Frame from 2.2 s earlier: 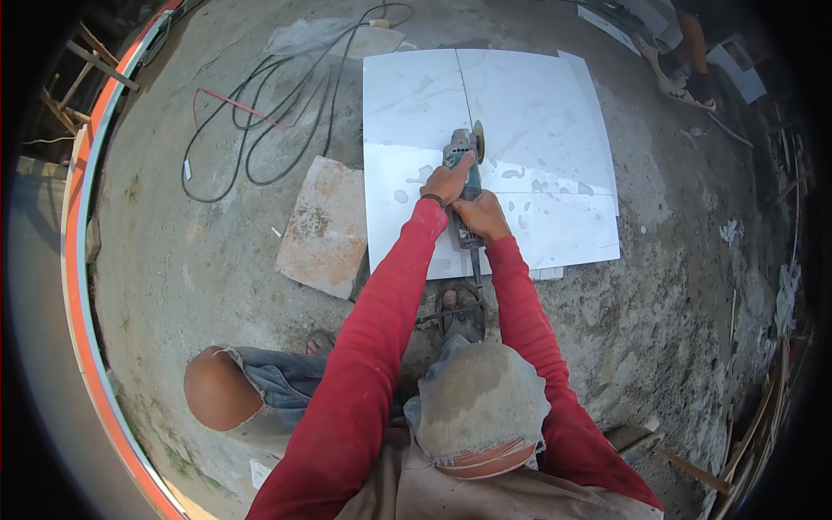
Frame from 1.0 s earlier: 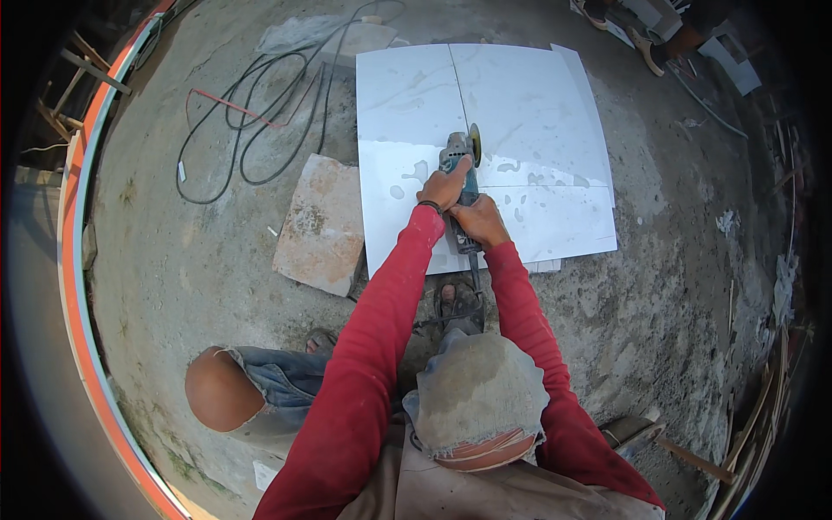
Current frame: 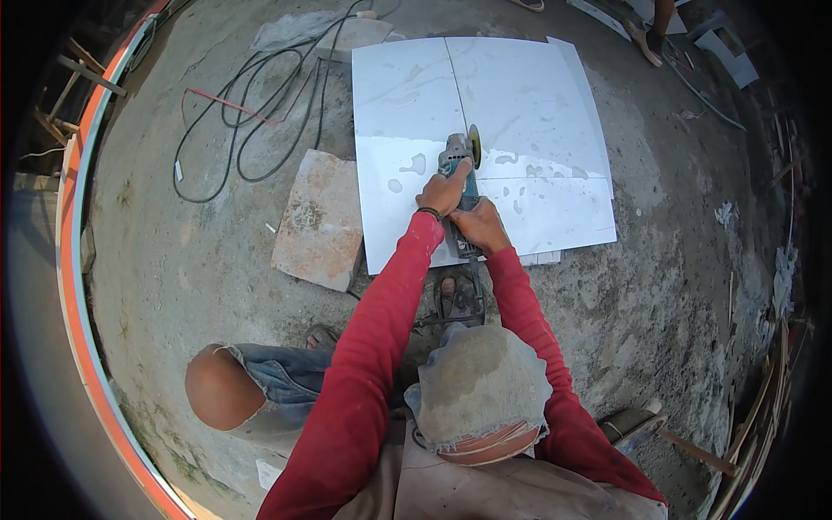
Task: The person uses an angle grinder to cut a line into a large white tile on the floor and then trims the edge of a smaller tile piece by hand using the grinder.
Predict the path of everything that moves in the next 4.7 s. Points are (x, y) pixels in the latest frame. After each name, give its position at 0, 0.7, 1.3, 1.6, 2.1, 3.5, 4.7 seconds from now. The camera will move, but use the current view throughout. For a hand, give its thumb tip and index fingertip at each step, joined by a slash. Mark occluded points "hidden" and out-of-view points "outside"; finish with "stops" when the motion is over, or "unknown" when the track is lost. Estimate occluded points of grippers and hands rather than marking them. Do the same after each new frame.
teal angle grinder: (462, 187) (463, 192) (464, 195) (464, 196) (465, 198) (610, 102) (554, 216)
black power cord: (257, 113) (257, 113) (257, 113) (257, 113) (257, 113) (209, 263) outside
left hand: (467, 161)/(453, 190) (471, 166)/(456, 193) (472, 168)/(454, 195) (471, 170)/(456, 197) (471, 171)/(453, 198) (218, 265)/(210, 263) outside
right hand: (444, 211)/(467, 213) (448, 216)/(465, 219) (453, 218)/(467, 223) (453, 220)/(467, 225) (453, 222)/(465, 226) (591, 93)/(580, 108) (521, 157)/(505, 182)

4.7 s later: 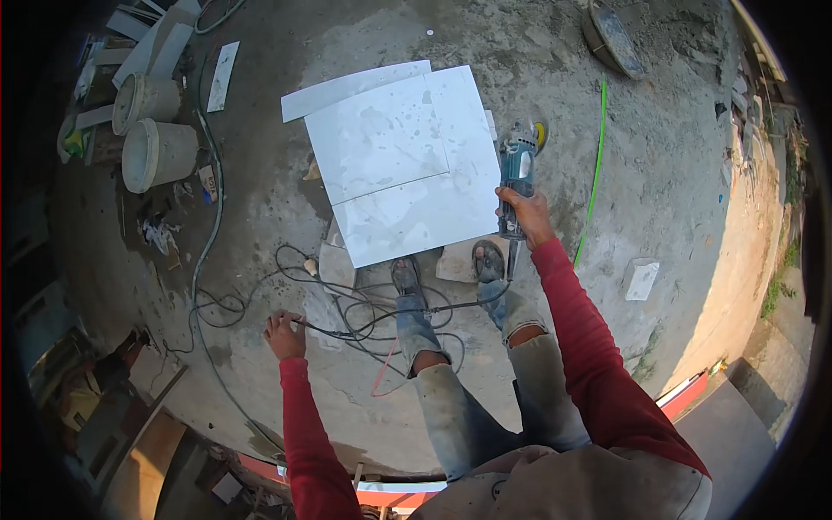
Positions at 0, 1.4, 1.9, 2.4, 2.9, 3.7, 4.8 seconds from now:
teal angle grinder: (517, 175) (424, 103) (416, 90) stops
black power cord: (306, 325) (326, 268) stops
left hand: (301, 322)/(296, 319) (420, 83)/(418, 89) (415, 71)/(408, 83) stops
right hand: (498, 191)/(503, 192) (413, 118)/(433, 107) (407, 105)/(424, 94) (407, 104)/(423, 95) (407, 105)/(421, 97) (407, 103)/(418, 103) (408, 107)/(418, 103)

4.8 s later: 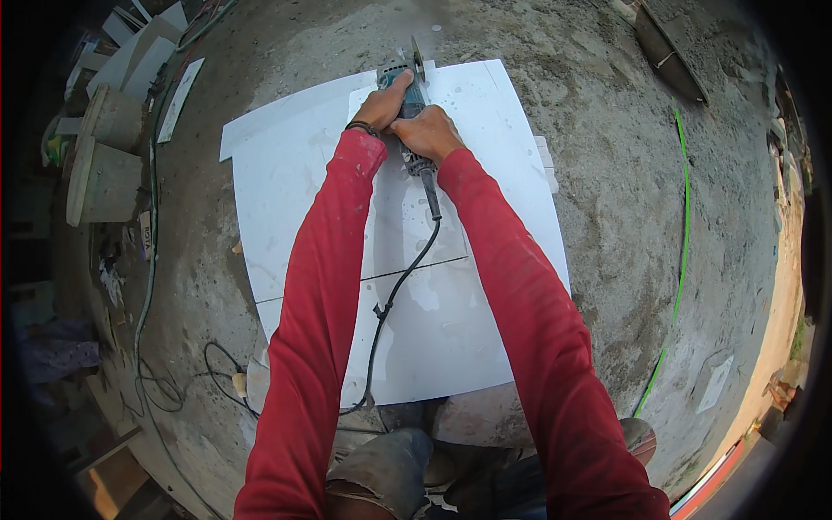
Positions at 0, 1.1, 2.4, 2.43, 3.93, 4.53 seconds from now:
teal angle grinder: (411, 110) (413, 117) (416, 125) (416, 125) (418, 134) (418, 138)
left hand: (407, 70)/(398, 101) (411, 76)/(401, 108) (417, 84)/(403, 112) (417, 85)/(403, 111) (417, 95)/(407, 121) (418, 99)/(408, 127)
right hand: (391, 130)/(413, 129) (395, 132)/(416, 140) (398, 142)/(419, 150) (398, 142)/(418, 151) (400, 154)/(421, 161) (401, 158)/(423, 166)

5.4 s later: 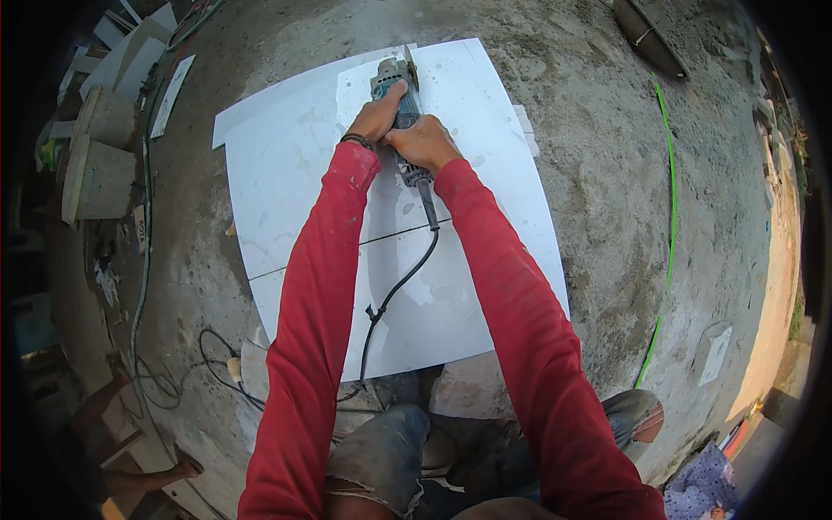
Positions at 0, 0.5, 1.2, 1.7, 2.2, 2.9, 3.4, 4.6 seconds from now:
teal angle grinder: (404, 120) (406, 123) (408, 129) (409, 134) (411, 137) (413, 142) (414, 146) (416, 156)
left hand: (404, 82)/(394, 111) (407, 87)/(393, 113) (410, 91)/(393, 117) (412, 95)/(397, 121) (411, 99)/(398, 125) (414, 104)/(400, 129) (415, 109)/(401, 134) (414, 117)/(403, 146)
right hand: (388, 137)/(410, 147) (389, 146)/(409, 146) (391, 151)/(411, 153) (391, 156)/(412, 157) (392, 160)/(414, 161) (394, 163)/(417, 171) (395, 172)/(416, 172) (396, 181)/(420, 187)

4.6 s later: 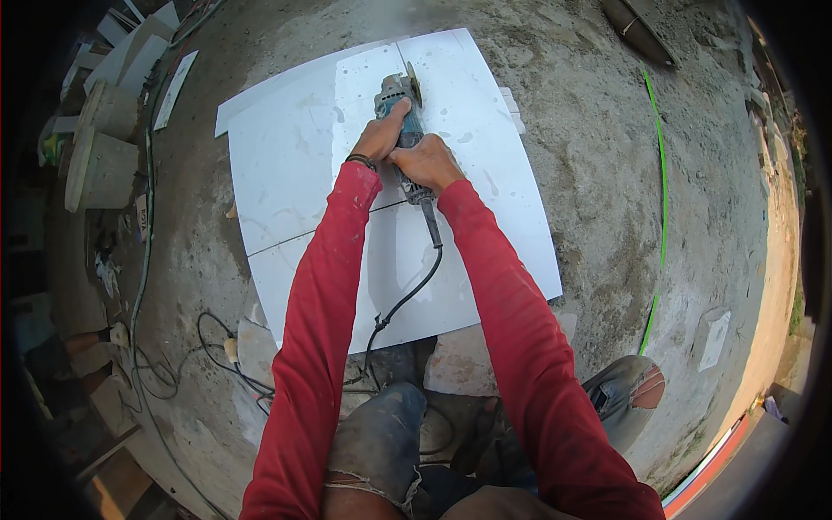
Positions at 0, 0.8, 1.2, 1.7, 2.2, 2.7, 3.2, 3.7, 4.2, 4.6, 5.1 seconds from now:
teal angle grinder: (408, 136) (411, 142) (412, 147) (413, 152) (414, 157) (418, 161) (418, 165) (421, 168) (423, 173) (425, 176) (428, 180)
left hand: (406, 99)/(397, 130) (410, 106)/(405, 139) (414, 112)/(403, 139) (415, 117)/(405, 143) (418, 121)/(407, 148) (419, 125)/(408, 155) (419, 130)/(410, 162) (421, 134)/(411, 162) (421, 136)/(413, 165) (425, 141)/(411, 174) (428, 147)/(413, 177)
right hand: (389, 157)/(412, 165) (395, 166)/(414, 173) (397, 170)/(414, 179) (398, 176)/(416, 183) (400, 180)/(417, 185) (400, 186)/(420, 191) (403, 190)/(422, 195) (403, 193)/(423, 197) (405, 198)/(428, 201) (409, 202)/(435, 200) (411, 208)/(437, 204)

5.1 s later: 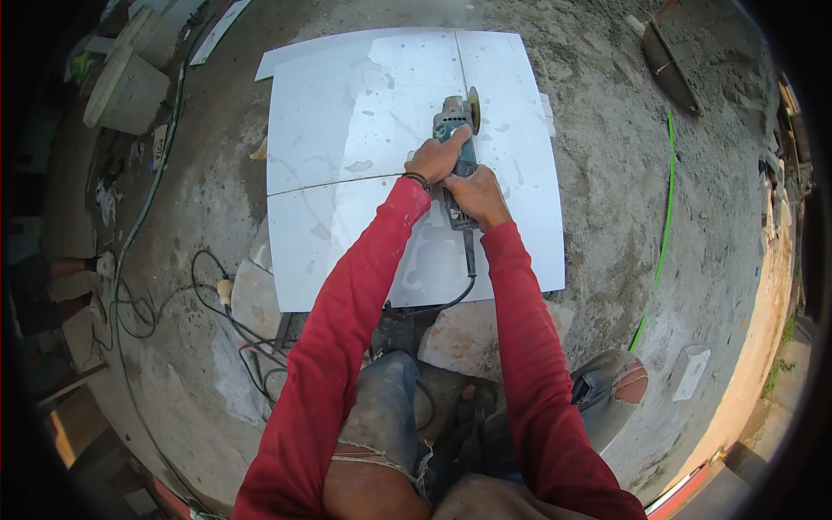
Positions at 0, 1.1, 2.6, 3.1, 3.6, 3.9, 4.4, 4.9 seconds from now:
teal angle grinder: (459, 160) (458, 169) (461, 181) (461, 185) (462, 188) (463, 191) stops
left hand: (467, 129)/(443, 156) (468, 138)/(447, 166) (470, 151)/(445, 176) (473, 154)/(447, 180) (472, 157)/(445, 185) (477, 161)/(444, 183) (476, 165)/(444, 186) (476, 166)/(449, 190)
right hand: (441, 180)/(462, 184) (440, 189)/(463, 191) (438, 202)/(466, 204) (442, 206)/(466, 209) (441, 209)/(468, 211) (441, 212)/(469, 213) (440, 215)/(469, 216) (447, 219)/(470, 217)

